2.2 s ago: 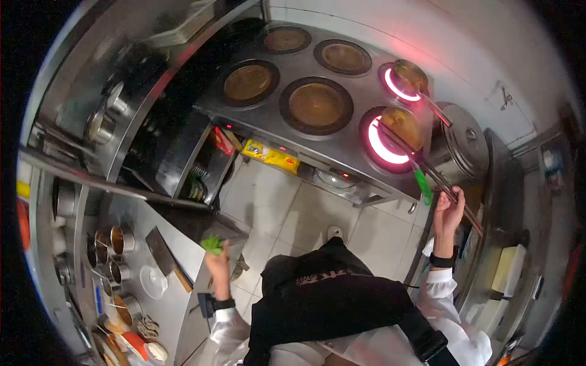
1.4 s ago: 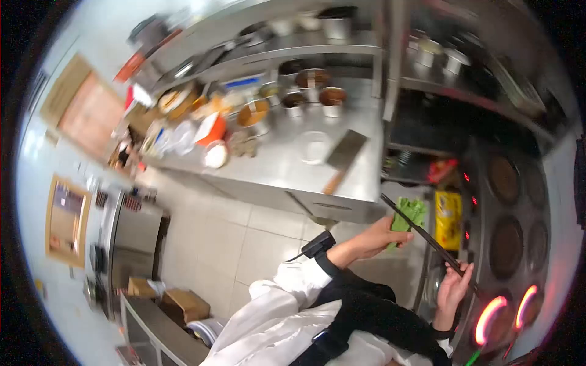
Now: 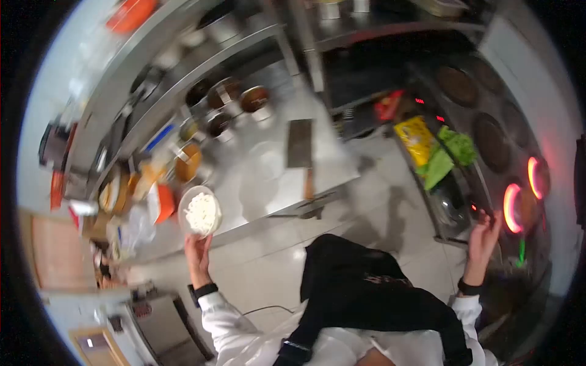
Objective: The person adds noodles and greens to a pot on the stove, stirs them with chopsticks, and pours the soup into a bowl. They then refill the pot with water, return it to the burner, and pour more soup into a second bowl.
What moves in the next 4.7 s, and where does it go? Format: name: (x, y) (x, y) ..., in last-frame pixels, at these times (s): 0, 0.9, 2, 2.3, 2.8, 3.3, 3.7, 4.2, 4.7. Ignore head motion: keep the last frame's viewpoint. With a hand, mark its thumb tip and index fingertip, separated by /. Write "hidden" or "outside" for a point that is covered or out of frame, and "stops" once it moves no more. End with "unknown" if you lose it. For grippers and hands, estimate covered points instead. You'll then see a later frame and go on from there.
long dark chopsticks: (469, 186) (536, 258) (553, 210) (546, 213) (545, 221) (547, 164) (526, 80) (476, 34) (484, 22)
bunch of leafy greens: (447, 156) (540, 236) (529, 172) (527, 165) (530, 168) (512, 119) (462, 44) (423, 20) (424, 20)
clear plastic bowl: (200, 211) (530, 167) (530, 173) (530, 169) (532, 171) (514, 121) (464, 43) (428, 18) (426, 16)
portion of white noodles: (201, 213) (514, 160) (515, 199) stops
left hand: (194, 235)/(193, 230) (526, 170)/(524, 151) (527, 176)/(519, 166) (527, 177)/(517, 158) (529, 179)/(518, 159) (508, 127)/(497, 114) (458, 48)/(445, 44) (429, 25)/(409, 24) (426, 24)/(410, 21)
right hand: (497, 215)/(494, 212) (535, 287)/(534, 284) (572, 230)/(568, 230) (572, 235)/(566, 235) (568, 246)/(567, 243) (573, 187)/(569, 185) (554, 96)/(551, 97) (512, 26)/(510, 34) (510, 26)/(507, 26)

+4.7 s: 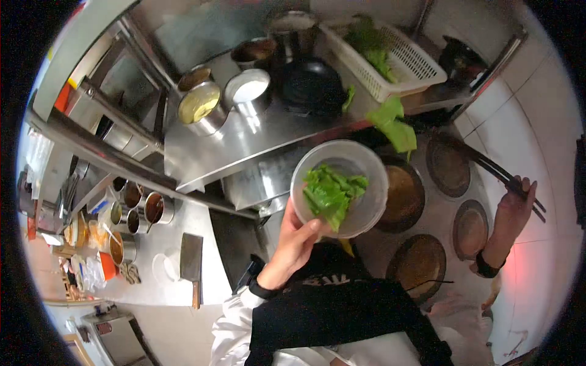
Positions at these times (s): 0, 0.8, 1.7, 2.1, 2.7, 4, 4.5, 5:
long dark chopsticks: (485, 165) (493, 151) (470, 113) (507, 224) outside outside outside outside
bunch of leafy greens: (332, 194) (299, 226) (288, 236) (324, 249) (446, 325) (446, 357) stops
clear plastic bowl: (339, 188) (302, 224) (291, 232) (330, 250) (449, 329) (448, 349) outside outside
single green leaf: (392, 123) (382, 64) (382, 64) (382, 64) hidden hidden hidden hidden
small green leaf scrap: (349, 98) (349, 98) (376, 52) hidden hidden hidden hidden hidden
left hand: (320, 224)/(307, 189) (279, 251)/(277, 225) (272, 262)/(269, 234) (302, 278)/(300, 248) (432, 338)/(445, 318) (437, 363)/(436, 349) outside outside
right hand: (533, 189)/(526, 191) (507, 136)/(487, 132) (495, 115)/(476, 114) (532, 258)/(519, 238) outside outside outside outside

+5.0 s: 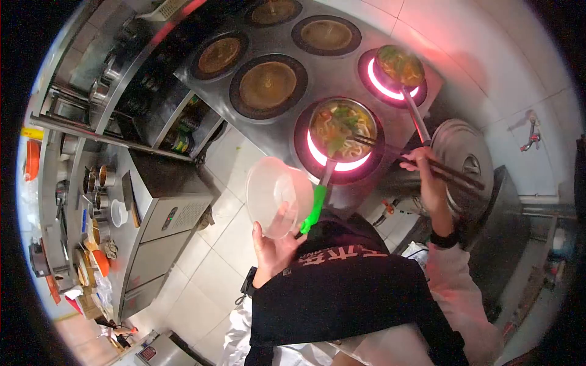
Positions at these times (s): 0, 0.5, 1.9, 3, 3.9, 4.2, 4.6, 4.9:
long dark chopsticks: (418, 161) (413, 159) (419, 136) (411, 153) (403, 146) (423, 146) (423, 172) (437, 219)
clear plastic bowl: (278, 197) (261, 192) (260, 191) (262, 190) (250, 190) (243, 188) (258, 178) (312, 200)
left hand: (253, 223)/(288, 205) (239, 221)/(270, 198) (241, 221)/(267, 198) (244, 220)/(261, 196) (233, 221)/(253, 202) (227, 219)/(249, 199) (241, 216)/(258, 188) (278, 229)/(296, 196)
right hand: (419, 153)/(410, 157) (411, 148)/(405, 154) (427, 124)/(418, 133) (408, 139)/(399, 146) (405, 135)/(394, 142) (424, 135)/(415, 142) (422, 162)/(412, 167) (447, 219)/(438, 221)

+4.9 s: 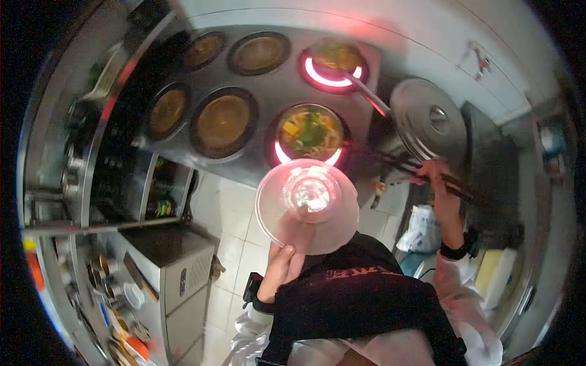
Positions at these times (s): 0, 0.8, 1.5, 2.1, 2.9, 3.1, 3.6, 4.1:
long dark chopsticks: (423, 174) (488, 340) (491, 318) (446, 106) (375, 48) (381, 47) (391, 43) (391, 44)
clear plastic bowl: (307, 206) (465, 307) hidden hidden hidden hidden hidden hidden
left hand: (288, 245)/(290, 209) (462, 309)/(458, 301) (460, 298)/(458, 295) (304, 261)/(312, 257) (310, 225)/(313, 221) (310, 225)/(312, 221) (305, 226)/(307, 221) (308, 221)/(311, 217)
right hand: (432, 169)/(425, 175) (486, 349)/(485, 343) (491, 338)/(488, 329) (450, 99)/(440, 99) (375, 44)/(370, 47) (381, 43)/(377, 46) (389, 37)/(382, 42) (388, 37)/(384, 41)

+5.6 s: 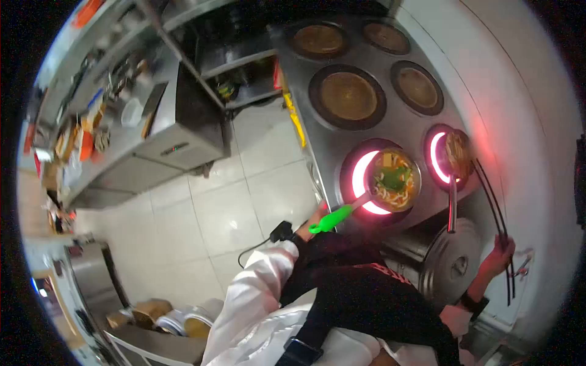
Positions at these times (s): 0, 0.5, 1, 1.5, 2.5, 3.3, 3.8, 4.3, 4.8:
long dark chopsticks: (499, 229) (506, 241) (489, 266) (495, 241) (488, 266) (514, 271) (520, 274) (491, 286) (496, 286)
left hand: (328, 204)/(337, 202) (335, 211)/(340, 208) (331, 237)/(336, 235) (338, 236)/(341, 229) (330, 197)/(329, 188) (374, 266)/(380, 262) (461, 273)/(460, 268) (467, 213)/(464, 214) (460, 213)/(458, 216)
right hand: (505, 240)/(506, 237) (514, 266)/(516, 257) (493, 292)/(494, 284) (503, 258)/(501, 251) (492, 291)/(495, 284) (510, 324)/(517, 315) (516, 311)/(518, 301) (494, 318)/(493, 311) (501, 310)/(501, 304)

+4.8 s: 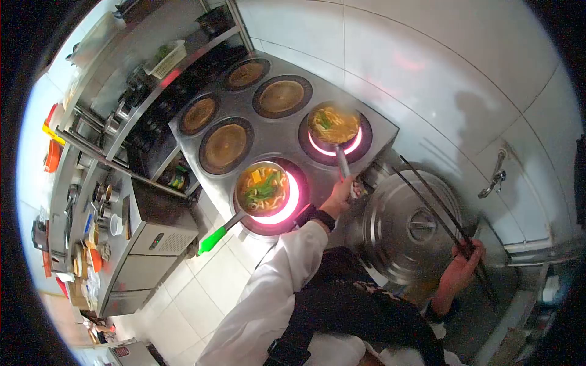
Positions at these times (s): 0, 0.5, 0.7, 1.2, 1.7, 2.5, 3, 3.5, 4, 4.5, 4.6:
long dark chopsticks: (447, 224) (438, 220) (438, 218) (430, 204) (437, 213) (440, 196) (358, 206) (117, 285) (93, 267) (85, 278) (85, 285)
steel-handled saucepan: (334, 124) (334, 124) (335, 126) (335, 126) (335, 126) (338, 140) (239, 190) (126, 278) (106, 291) (103, 301) (102, 302)
left hand: (353, 175)/(354, 179) (351, 177)/(350, 181) (353, 182)/(351, 186) (352, 179)/(350, 185) (353, 181)/(350, 184) (342, 215)/(336, 221) (196, 325)/(204, 316) (135, 350)/(136, 346) (115, 332)/(117, 330) (106, 333)/(107, 330) (104, 332)/(106, 330)
right hand: (479, 251)/(474, 242) (473, 244)/(468, 235) (472, 241)/(465, 233) (471, 229)/(463, 223) (472, 236)/(466, 230) (473, 230)/(473, 219) (410, 300)/(409, 278) (122, 310)/(119, 306) (87, 257)/(89, 260) (76, 268)/(78, 270) (76, 276)/(79, 278)

